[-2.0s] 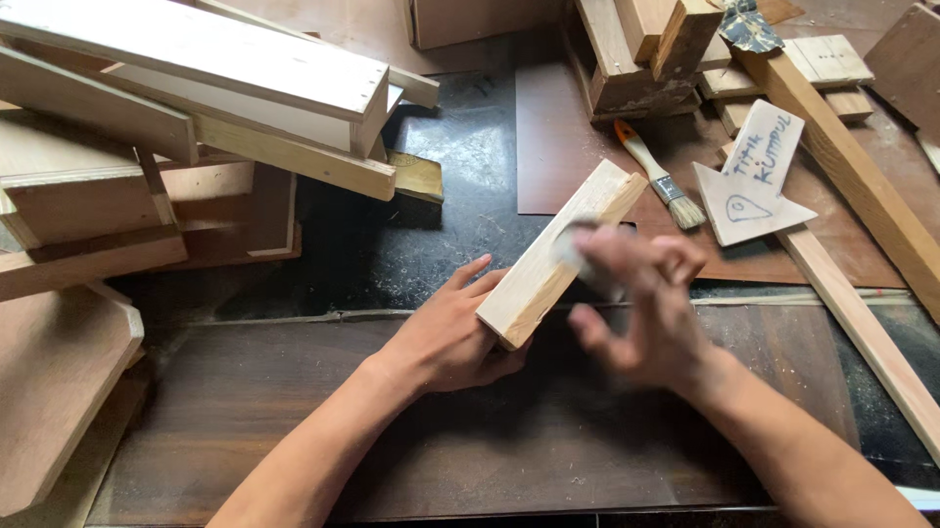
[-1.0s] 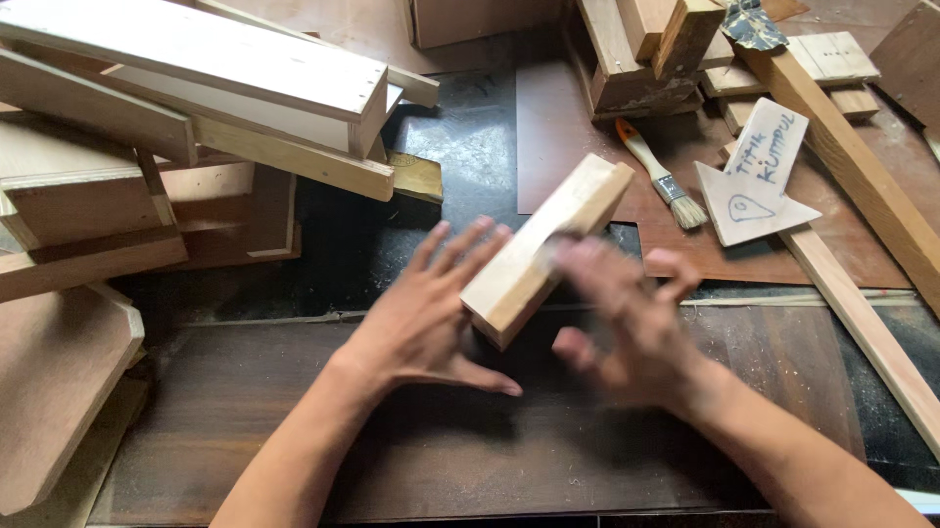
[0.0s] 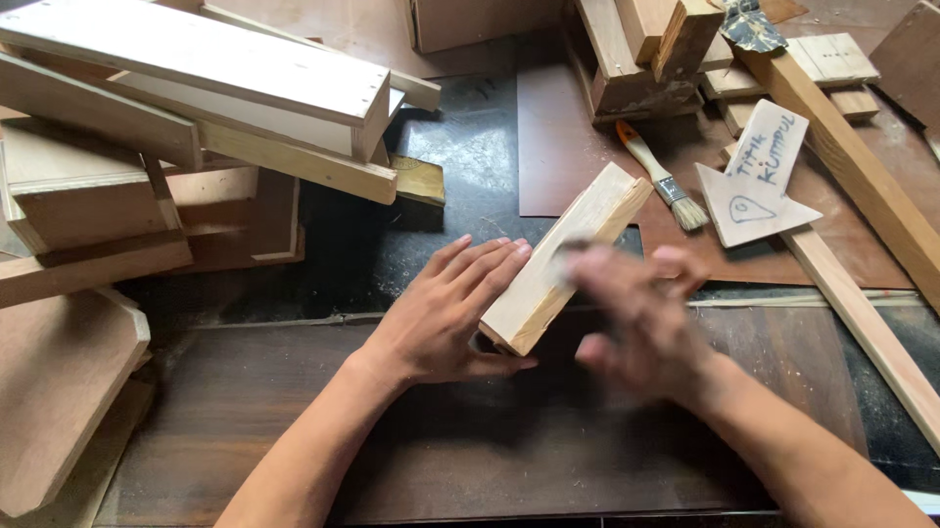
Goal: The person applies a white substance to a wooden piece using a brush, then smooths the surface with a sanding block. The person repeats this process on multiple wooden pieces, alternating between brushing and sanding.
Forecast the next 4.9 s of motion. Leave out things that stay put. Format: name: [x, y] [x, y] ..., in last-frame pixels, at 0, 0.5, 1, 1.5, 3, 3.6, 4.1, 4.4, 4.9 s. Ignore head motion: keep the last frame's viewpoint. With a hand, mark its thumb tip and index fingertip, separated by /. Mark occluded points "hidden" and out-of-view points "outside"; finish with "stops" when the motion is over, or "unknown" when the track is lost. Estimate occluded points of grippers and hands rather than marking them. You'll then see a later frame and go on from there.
worn gray sandpaper strip: [573, 258] [585, 244] [595, 223] [600, 222] [601, 235] [630, 225] [613, 225] [530, 365] [531, 352]
left hand: [530, 372]/[522, 246] [532, 373]/[536, 259] [530, 370]/[533, 256] [529, 371]/[537, 259] [528, 372]/[536, 260] [526, 366]/[535, 258] [525, 365]/[533, 256] stops
right hand: [581, 347]/[578, 268] [583, 338]/[585, 257] [584, 313]/[604, 223] [600, 301]/[605, 221] [611, 311]/[607, 226] [626, 274]/[629, 202] [615, 287]/[628, 199] [556, 468]/[532, 352] [565, 457]/[541, 319]

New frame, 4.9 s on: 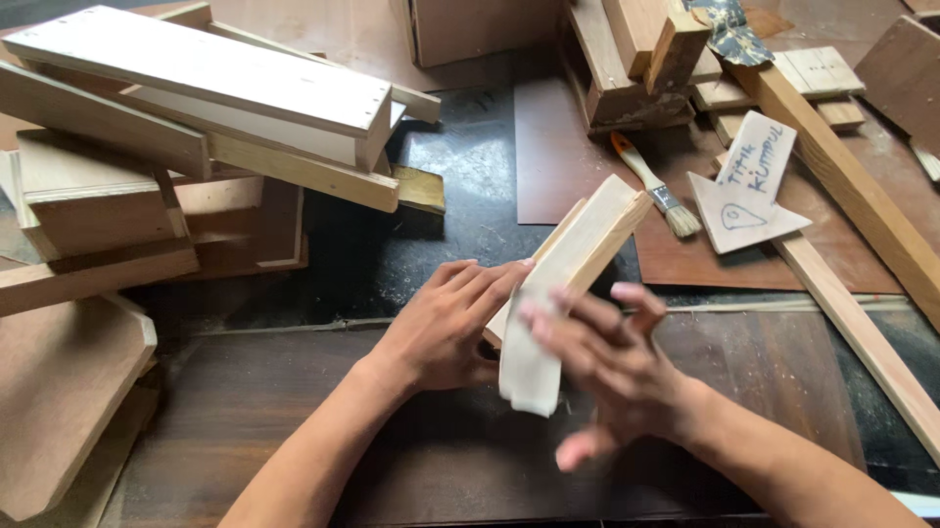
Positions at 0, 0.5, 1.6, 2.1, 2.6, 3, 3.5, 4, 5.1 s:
worn gray sandpaper strip: [530, 353] [522, 354] [513, 367] [505, 353] [520, 322] [563, 244] [586, 221] [590, 215] [544, 273]
left hand: [512, 374]/[526, 260] [508, 374]/[525, 257] [508, 357]/[533, 255] [502, 351]/[519, 252] [509, 365]/[519, 256] [510, 361]/[515, 253] [514, 359]/[520, 257] stops
right hand: [565, 457]/[541, 321] [570, 445]/[547, 316] [568, 446]/[542, 341] [553, 429]/[531, 325] [558, 415]/[551, 294] [581, 324]/[600, 213] [590, 309]/[619, 200] [599, 295]/[624, 188] [568, 360]/[560, 260]

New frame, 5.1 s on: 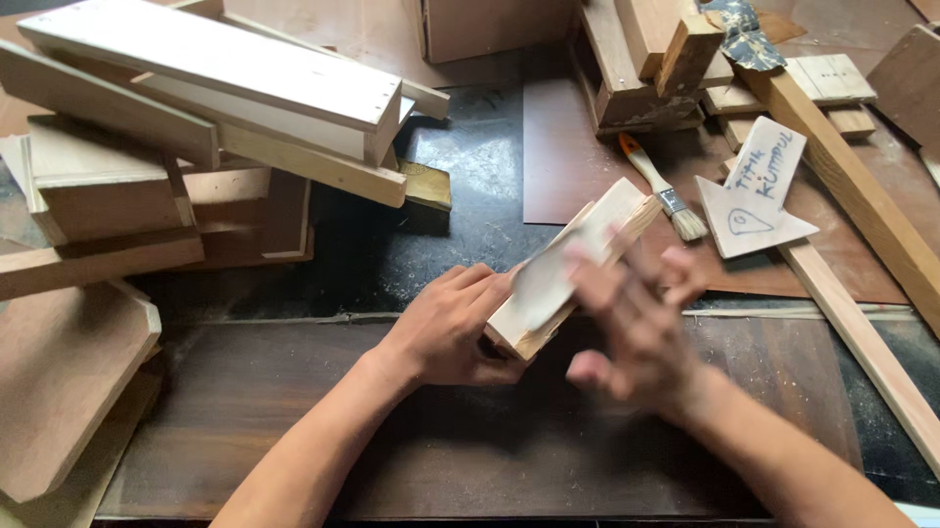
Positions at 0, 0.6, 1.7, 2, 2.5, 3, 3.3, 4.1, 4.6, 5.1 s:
worn gray sandpaper strip: [551, 279] [509, 330] [575, 283] [577, 268] [608, 217] [614, 216] [528, 325] [625, 214] [604, 223] [613, 213]
right hand: [573, 366]/[567, 267] [550, 417]/[533, 317] [582, 322]/[595, 317] [571, 329]/[574, 269] [606, 278]/[605, 210] [607, 282]/[610, 209] [540, 424]/[525, 329] [622, 267]/[625, 201] [599, 294]/[601, 215] [621, 271]/[616, 202]

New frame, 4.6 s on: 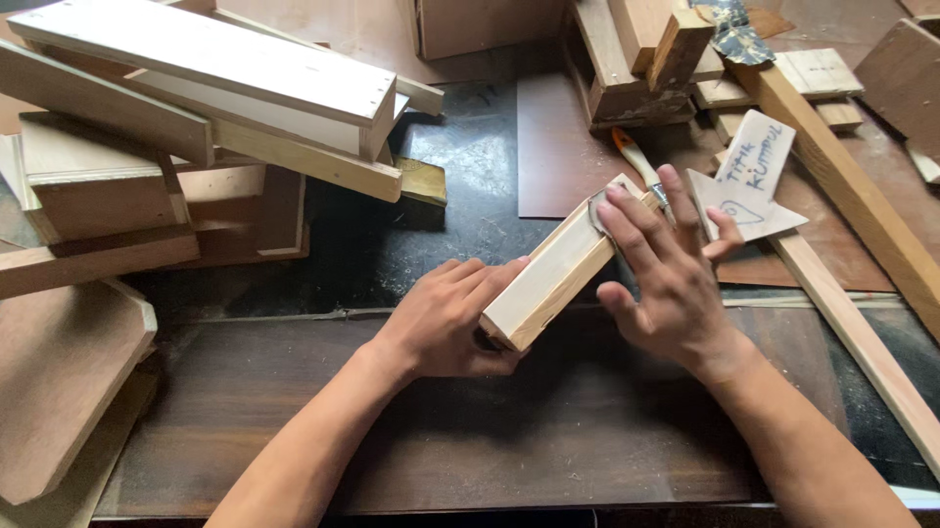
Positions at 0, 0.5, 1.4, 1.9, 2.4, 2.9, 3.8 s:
small pale wooden block assembly: [562, 264] [565, 272] [575, 273] [576, 274] [560, 266] [522, 223] [504, 222]
worn gray sandpaper strip: [604, 213] [613, 202] [540, 298] [536, 312] [632, 234] [604, 316] [604, 316]
paintbrush with orange-tipped handle: [651, 176] [651, 176] [651, 176] [651, 176] [651, 176] [639, 180] [517, 153]
left hand: [518, 356]/[524, 253] [522, 356]/[530, 259] [519, 364]/[528, 268] [521, 368]/[527, 267] [515, 346]/[511, 265] [500, 302]/[478, 226] [499, 300]/[469, 231]
right hand: [599, 283]/[601, 205] [622, 261]/[615, 191] [563, 384]/[531, 297] [546, 400]/[521, 306] [706, 201]/[692, 177] [625, 187]/[650, 179] [512, 171]/[517, 182]

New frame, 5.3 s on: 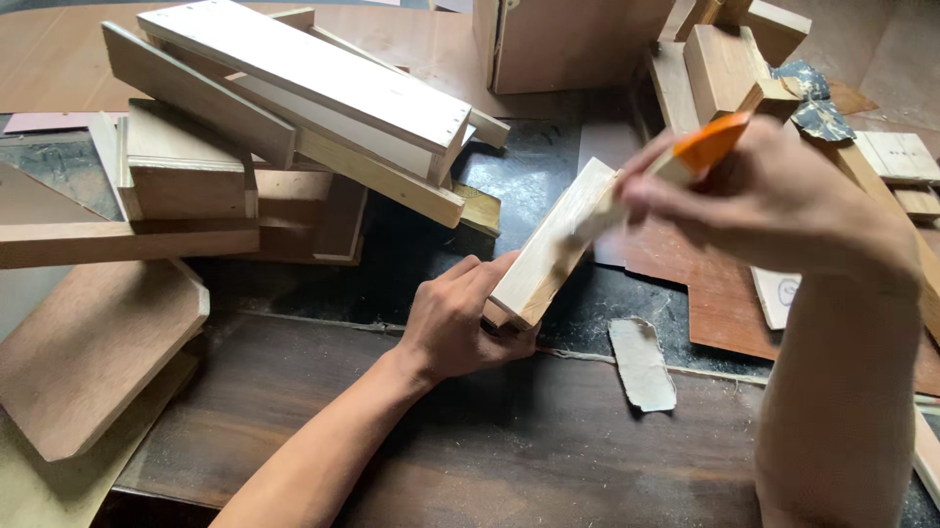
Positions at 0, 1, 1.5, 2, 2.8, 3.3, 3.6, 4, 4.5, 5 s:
paintbrush with orange-tipped handle: [649, 180] [612, 281] [614, 211] [587, 231] [652, 152] [681, 138] [677, 138] [674, 132] [683, 129] [664, 154]
right hand: [635, 201]/[624, 214] [594, 320]/[570, 318] [599, 206]/[591, 220] [569, 259]/[556, 257] [639, 156]/[637, 164] [671, 134]/[684, 141] [672, 137]/[674, 166] [663, 116]/[663, 132] [663, 120]/[666, 160] [649, 154]/[657, 194]

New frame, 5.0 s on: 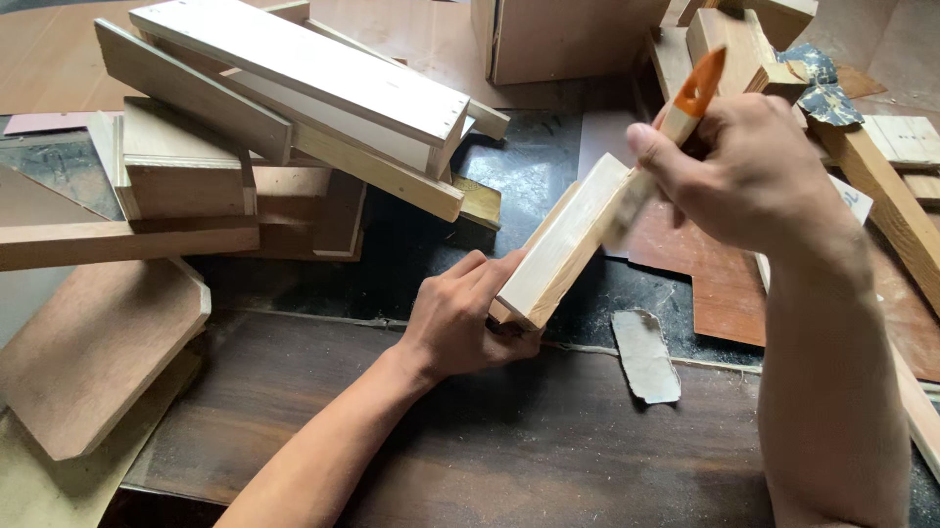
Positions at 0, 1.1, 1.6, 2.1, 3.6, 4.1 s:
paintbrush with orange-tipped handle: [664, 144] [633, 244] [607, 261] [593, 275] [591, 296] [576, 261]
right hand: [649, 145]/[658, 186] [613, 255]/[599, 252] [606, 287]/[588, 297] [586, 301]/[565, 311] [566, 323]/[576, 344] [565, 286]/[549, 304]

